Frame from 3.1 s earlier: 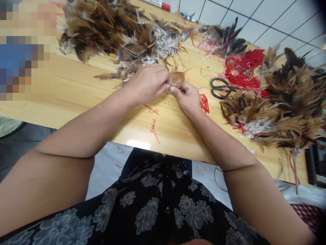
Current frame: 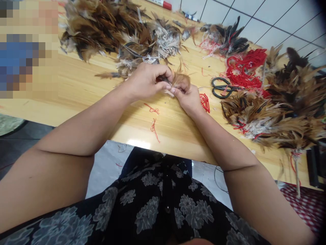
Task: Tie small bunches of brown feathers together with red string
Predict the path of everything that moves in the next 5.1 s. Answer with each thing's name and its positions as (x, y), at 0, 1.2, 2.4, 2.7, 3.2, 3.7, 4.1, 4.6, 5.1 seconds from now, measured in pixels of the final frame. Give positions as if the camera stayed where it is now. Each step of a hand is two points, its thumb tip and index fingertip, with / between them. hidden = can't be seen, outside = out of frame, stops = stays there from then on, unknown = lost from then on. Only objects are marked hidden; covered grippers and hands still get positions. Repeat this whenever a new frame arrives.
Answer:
small bunch of brown feathers: (179, 82) (178, 74) (166, 72) (163, 68) (164, 70) (165, 71) (171, 78) (163, 66) (164, 69)
left hand: (168, 87)/(169, 83) (171, 80)/(167, 77) (182, 79)/(168, 81) (177, 71)/(163, 79) (179, 76)/(166, 85) (180, 84)/(168, 87) (178, 90)/(167, 88) (177, 73)/(162, 80) (179, 79)/(168, 88)
right hand: (162, 87)/(173, 91) (167, 80)/(173, 90) (163, 87)/(167, 91) (161, 84)/(167, 91) (161, 85)/(168, 92) (161, 83)/(169, 91) (166, 92)/(167, 95) (163, 86)/(167, 90) (164, 87)/(166, 91)

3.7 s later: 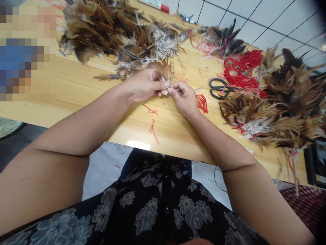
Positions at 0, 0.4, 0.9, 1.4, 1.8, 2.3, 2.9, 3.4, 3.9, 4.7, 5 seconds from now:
small bunch of brown feathers: (164, 72) (169, 79) (161, 68) (162, 70) (160, 70) (162, 73) (167, 79) (168, 74) (166, 72) (169, 76) (179, 68)
left hand: (178, 85)/(166, 89) (177, 91)/(166, 89) (175, 75)/(161, 81) (177, 81)/(166, 90) (176, 77)/(163, 86) (179, 83)/(165, 87) (180, 89)/(165, 84) (180, 85)/(167, 85) (179, 84)/(166, 82) (179, 89)/(168, 90) (152, 49)/(146, 49)
right hand: (159, 85)/(168, 92) (165, 93)/(166, 96) (161, 87)/(166, 92) (163, 88)/(165, 92) (164, 86)/(164, 91) (164, 84)/(165, 90) (168, 90)/(167, 95) (163, 86)/(166, 97) (168, 84)/(169, 90) (162, 89)/(167, 97) (176, 77)/(176, 90)

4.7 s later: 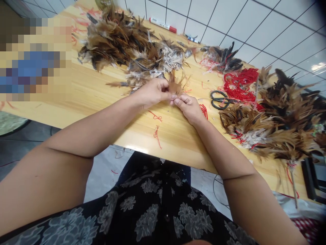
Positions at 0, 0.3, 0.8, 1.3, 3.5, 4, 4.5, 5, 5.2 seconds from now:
small bunch of brown feathers: (174, 87) (184, 81) (187, 78) (186, 80) (179, 83) (178, 84) (179, 85) (185, 81) (187, 80)
left hand: (184, 99)/(173, 99) (161, 63)/(156, 62) (153, 82)/(157, 84) (161, 79)/(165, 81) unknown
right hand: (168, 98)/(171, 105) (182, 88)/(180, 99) (185, 86)/(182, 96) (180, 82)/(180, 96) (171, 89)/(174, 100) (168, 89)/(173, 100) (170, 93)/(172, 100) unknown

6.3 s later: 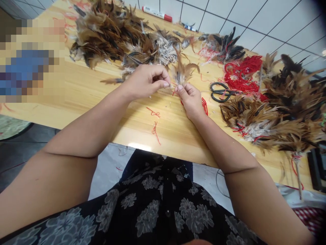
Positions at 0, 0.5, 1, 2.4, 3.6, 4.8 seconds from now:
small bunch of brown feathers: (181, 73) (176, 78) (185, 72) (179, 82) (171, 75) (180, 74)
left hand: (171, 86)/(167, 86) (169, 90)/(167, 89) (163, 72)/(156, 71) (179, 92)/(169, 93) (176, 89)/(168, 88) (144, 85)/(141, 80)
right hand: (173, 78)/(176, 93) (163, 88)/(172, 96) (176, 75)/(177, 89) (166, 94)/(168, 99) (165, 88)/(171, 96) (173, 81)/(175, 94)

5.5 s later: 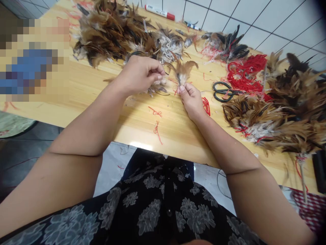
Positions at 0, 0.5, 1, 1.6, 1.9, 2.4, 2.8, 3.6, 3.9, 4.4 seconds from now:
small bunch of brown feathers: (182, 73) (177, 75) (179, 75) (177, 76) (175, 76) (187, 70) (191, 69) (185, 71) (181, 73) (179, 75)
left hand: (166, 82)/(161, 75) (171, 88)/(167, 86) (169, 84)/(165, 80) (167, 86)/(165, 85) (172, 89)/(165, 85) (173, 58)/(157, 61) (175, 70)/(161, 71) (182, 87)/(171, 85) (178, 88)/(173, 85) (177, 89)/(172, 85)
right hand: (176, 81)/(176, 94) (170, 84)/(172, 94) (170, 84)/(171, 93) (167, 86)/(173, 95) (166, 89)/(175, 96) (178, 76)/(181, 88) (183, 69)/(184, 88) (176, 76)/(180, 91) (171, 80)/(176, 92) (167, 83)/(175, 94)

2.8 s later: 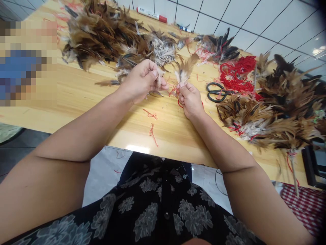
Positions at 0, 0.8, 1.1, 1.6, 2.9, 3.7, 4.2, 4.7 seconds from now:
small bunch of brown feathers: (184, 71) (178, 73) (175, 75) (173, 76) (173, 78) (174, 79) (178, 78) (176, 81)
left hand: (167, 72)/(155, 73) (176, 89)/(165, 87) (173, 89)/(167, 87) (171, 90)/(166, 87) (165, 87)/(168, 88) (165, 85)/(170, 82) (167, 88)/(169, 93) (173, 92)/(169, 98)
right hand: (176, 71)/(178, 89) (169, 78)/(174, 93) (164, 82)/(170, 94) (160, 85)/(169, 96) (168, 91)/(173, 97) (168, 91)/(173, 97) (170, 88)/(172, 94) (169, 96)/(170, 101)

